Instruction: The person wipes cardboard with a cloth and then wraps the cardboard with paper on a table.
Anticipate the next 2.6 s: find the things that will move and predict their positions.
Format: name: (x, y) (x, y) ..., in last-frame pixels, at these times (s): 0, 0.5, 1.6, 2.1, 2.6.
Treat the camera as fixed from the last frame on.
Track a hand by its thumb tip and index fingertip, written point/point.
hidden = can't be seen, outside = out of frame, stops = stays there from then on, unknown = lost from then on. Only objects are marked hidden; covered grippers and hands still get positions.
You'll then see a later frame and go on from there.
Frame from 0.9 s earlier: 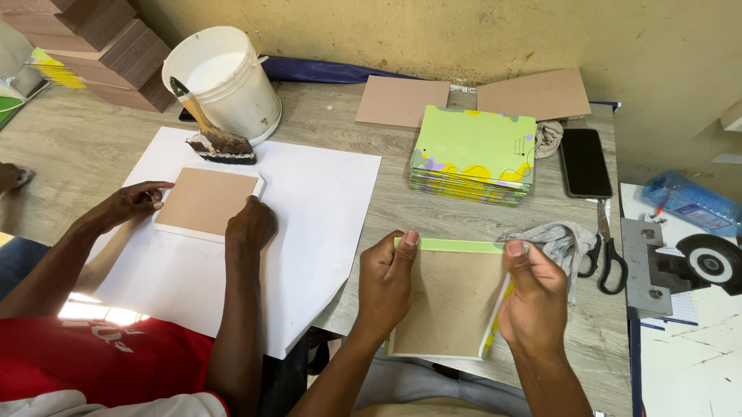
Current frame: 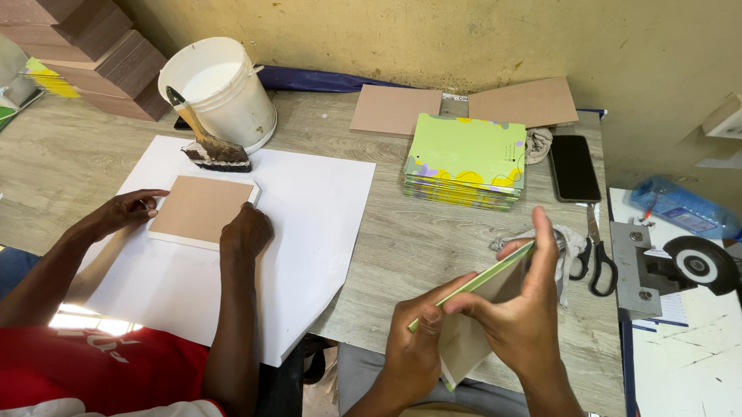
cardboard panel wrapped in green patterned paper: (473, 313) (466, 320) (456, 387) (452, 391) (446, 379)
left hand: (432, 310)/(475, 276) (421, 286)/(436, 273) (474, 342)/(476, 333) (475, 338)/(467, 350) (445, 310)/(436, 328)
right hand: (444, 305)/(541, 210) (536, 254)/(512, 260) (490, 335)/(489, 342) (480, 332)/(483, 335) (504, 328)/(488, 297)

